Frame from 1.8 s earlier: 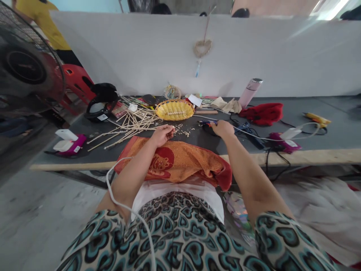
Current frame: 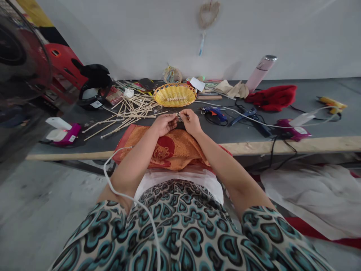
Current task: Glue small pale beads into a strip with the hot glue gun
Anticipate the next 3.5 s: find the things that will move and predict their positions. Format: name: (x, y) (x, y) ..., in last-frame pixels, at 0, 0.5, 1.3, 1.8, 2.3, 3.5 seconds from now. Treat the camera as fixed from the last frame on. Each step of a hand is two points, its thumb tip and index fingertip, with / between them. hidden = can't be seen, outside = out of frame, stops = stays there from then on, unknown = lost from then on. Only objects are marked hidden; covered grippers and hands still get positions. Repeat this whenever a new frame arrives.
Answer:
right hand: (182, 115)/(181, 116) (181, 115)/(179, 116) (180, 116)/(179, 114) (179, 117)/(176, 116) (180, 117)/(179, 115) (215, 110)/(219, 114)

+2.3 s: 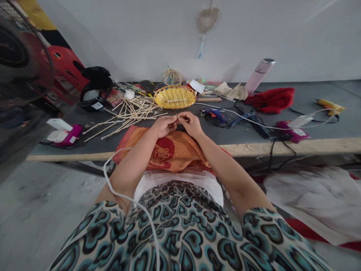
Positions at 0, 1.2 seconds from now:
right hand: (180, 118)/(178, 116) (214, 111)/(218, 115)

